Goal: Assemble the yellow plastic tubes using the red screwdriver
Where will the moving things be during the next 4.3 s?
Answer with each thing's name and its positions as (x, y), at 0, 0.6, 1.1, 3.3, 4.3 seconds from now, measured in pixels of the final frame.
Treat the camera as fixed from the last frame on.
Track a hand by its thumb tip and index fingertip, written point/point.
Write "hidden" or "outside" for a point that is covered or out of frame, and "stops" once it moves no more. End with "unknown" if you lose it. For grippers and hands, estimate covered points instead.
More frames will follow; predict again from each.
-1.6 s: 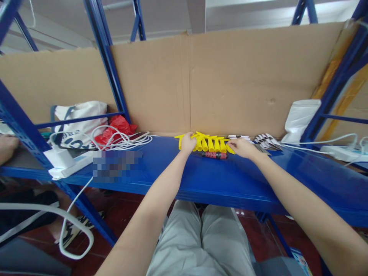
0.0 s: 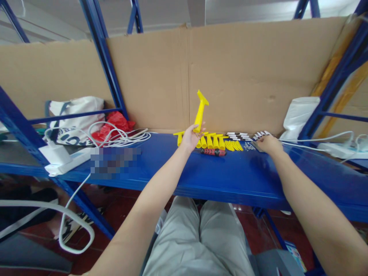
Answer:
yellow plastic scraper handle: (200, 112) (191, 119) (196, 138) (202, 145) (204, 146)
left hand: (199, 125)/(201, 121) (200, 129)/(196, 121) (196, 121)/(195, 123) (211, 144)/(209, 142) (214, 145)/(212, 143)

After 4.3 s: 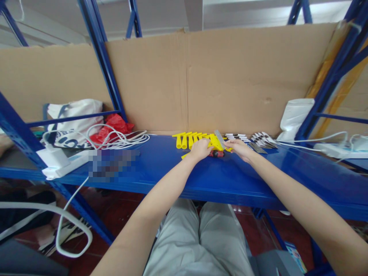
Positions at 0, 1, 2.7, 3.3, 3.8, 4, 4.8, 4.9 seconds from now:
small yellow clamp plate: hidden hidden hidden hidden hidden (238, 146) (231, 142) (231, 139)
left hand: (212, 147)/(210, 144) (213, 148)/(221, 143) (216, 146)/(223, 140) (214, 147)/(220, 141) (215, 147)/(221, 142) (214, 147)/(220, 141) stops
right hand: (220, 143)/(224, 146) (220, 148)/(223, 149) (233, 137)/(231, 141) (238, 147)/(241, 149) (241, 147)/(242, 147) (243, 144)/(244, 143) (232, 139)/(231, 138) (230, 137)/(231, 136)

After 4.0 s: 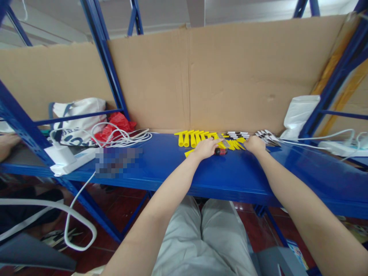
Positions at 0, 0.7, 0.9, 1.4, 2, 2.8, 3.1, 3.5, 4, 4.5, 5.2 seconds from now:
small yellow clamp plate: (240, 144) (234, 140) (233, 137) (227, 141) (227, 144) (227, 144) (226, 144) (225, 144) (225, 144) (226, 145) (229, 150)
left hand: (216, 144)/(222, 139) (217, 144)/(222, 138) (217, 145)/(222, 136) (220, 146)/(221, 137) (221, 146)/(225, 140) (220, 145)/(225, 140) (220, 146)/(223, 141) (219, 146)/(222, 142) (219, 146)/(222, 143) (220, 147)/(224, 145) (222, 150)/(226, 148)
right hand: (245, 142)/(246, 141) (234, 137)/(233, 136) (233, 135)/(233, 134) (224, 137)/(226, 138) (221, 137)/(227, 138) (223, 138)/(225, 140) (238, 134)/(236, 135) (252, 140)/(248, 139) (250, 148)/(247, 149) (246, 148)/(246, 148) (226, 140)/(227, 142)

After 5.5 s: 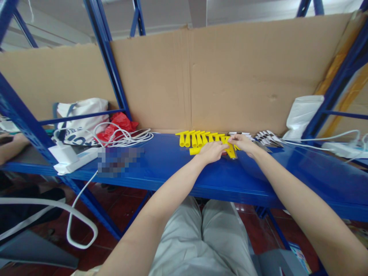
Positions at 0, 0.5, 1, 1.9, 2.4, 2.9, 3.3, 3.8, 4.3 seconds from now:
yellow plastic scraper handle: (212, 151) (210, 149) (210, 149) (208, 150) (205, 148) (205, 148) (206, 148) (205, 148) (203, 140)
small yellow clamp plate: (230, 150) (229, 144) (228, 143) (226, 144) (223, 142) (223, 143) (223, 142) (223, 143) (206, 121)
left hand: (224, 151)/(227, 149) (222, 146)/(226, 144) (222, 146)/(226, 137) (218, 146)/(223, 138) (215, 145)/(221, 138) (216, 146)/(221, 138) (216, 145)/(221, 137) (216, 146)/(222, 138) (211, 128)/(210, 130)
right hand: (228, 141)/(229, 142) (225, 138)/(228, 139) (224, 139)/(228, 142) (221, 139)/(224, 142) (244, 140)/(241, 137) unknown

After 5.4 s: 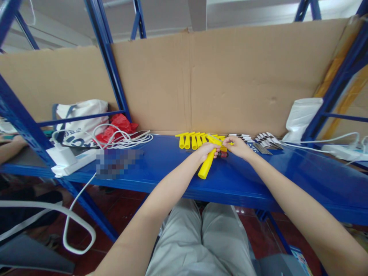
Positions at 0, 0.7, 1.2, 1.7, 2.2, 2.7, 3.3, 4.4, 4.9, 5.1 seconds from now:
small yellow clamp plate: (215, 141) (216, 140) (215, 139) (216, 139) (216, 139) (207, 135) (204, 137) (207, 140) stops
red and black screwdriver: (220, 154) (220, 154) (220, 154) (220, 154) (220, 154) (220, 154) (216, 152) (243, 129) stops
left hand: (221, 147)/(220, 145) (220, 146)/(219, 145) (221, 145)/(220, 145) (221, 144)/(220, 144) (222, 144)/(220, 144) (212, 139)/(211, 141) (209, 141)/(208, 140) (212, 145)/(211, 143) stops
right hand: (224, 143)/(224, 145) (225, 143)/(225, 146) (223, 142)/(224, 143) (221, 141)/(225, 140) (222, 143)/(225, 138) (218, 144)/(223, 145) (220, 154)/(224, 155) (262, 114)/(257, 118) (258, 115)/(255, 118) (257, 116)/(254, 119)

